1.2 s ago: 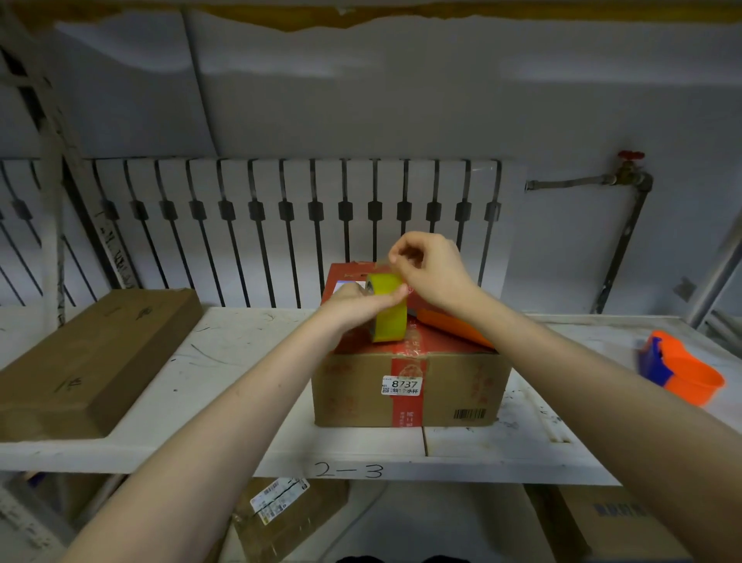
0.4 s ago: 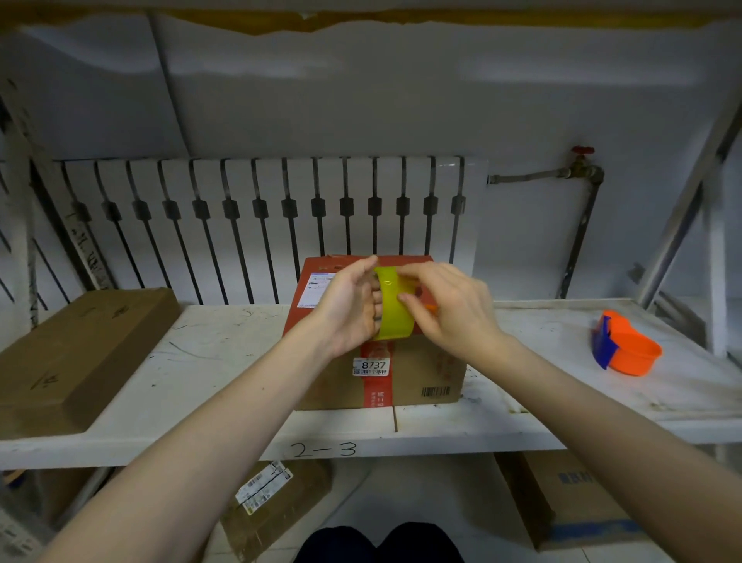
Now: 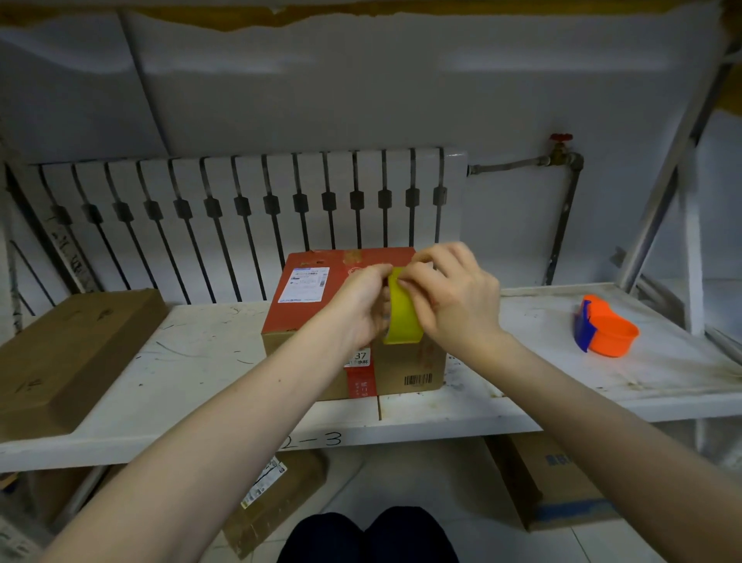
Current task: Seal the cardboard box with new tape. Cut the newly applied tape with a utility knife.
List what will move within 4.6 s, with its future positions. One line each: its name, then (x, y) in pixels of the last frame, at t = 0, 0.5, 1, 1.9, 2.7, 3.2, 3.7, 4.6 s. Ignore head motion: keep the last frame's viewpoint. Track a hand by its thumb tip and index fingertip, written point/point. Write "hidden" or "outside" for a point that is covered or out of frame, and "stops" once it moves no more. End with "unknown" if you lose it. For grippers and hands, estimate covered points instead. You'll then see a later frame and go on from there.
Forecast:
yellow tape roll: (401, 306) (416, 296) (426, 286) (523, 327) (525, 334) stops
orange utility knife: hidden hidden hidden (418, 305) (401, 299) (386, 278) (374, 289) (371, 304)
left hand: (394, 267)/(405, 279) (414, 261)/(429, 271) (421, 271)/(436, 264) (417, 287)/(422, 284) (387, 295)/(393, 292) (353, 252)/(384, 278) (354, 250)/(390, 266) (347, 266)/(384, 280)
right hand: (403, 275)/(407, 276) (424, 303)/(420, 293) (435, 318)/(435, 298) (519, 338)/(518, 335) (407, 305)/(412, 294) (403, 268)/(377, 285) (376, 270)/(361, 302) (365, 306)/(349, 314)

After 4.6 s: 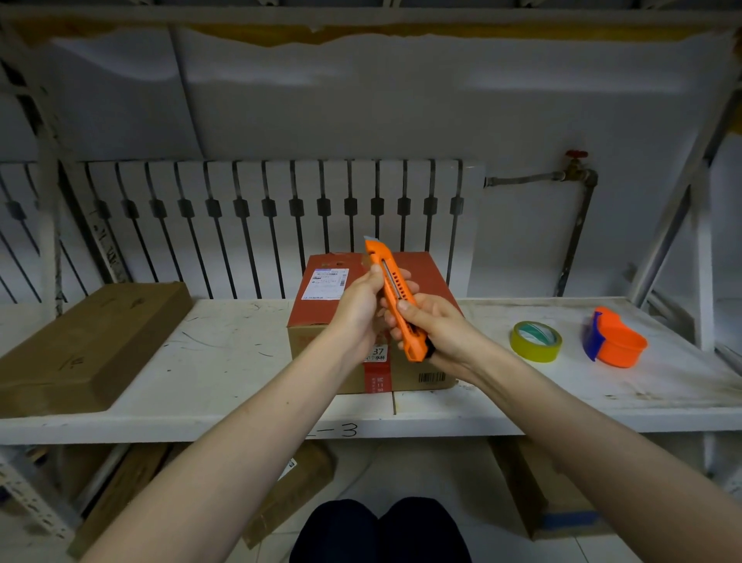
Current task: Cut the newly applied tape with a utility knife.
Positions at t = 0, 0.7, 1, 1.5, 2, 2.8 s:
orange utility knife: (398, 298) (399, 292) (398, 294) (416, 277) (491, 332) (475, 324)
left hand: (377, 263)/(409, 277) (384, 261)/(409, 272) (382, 261)/(409, 273) (397, 252)/(422, 261) (415, 328)/(408, 298) (409, 328)/(408, 299)
right hand: (392, 299)/(378, 306) (405, 294)/(394, 324) (404, 302)/(395, 322) (419, 320)/(435, 301) (486, 343)/(508, 354) (476, 308)/(470, 308)

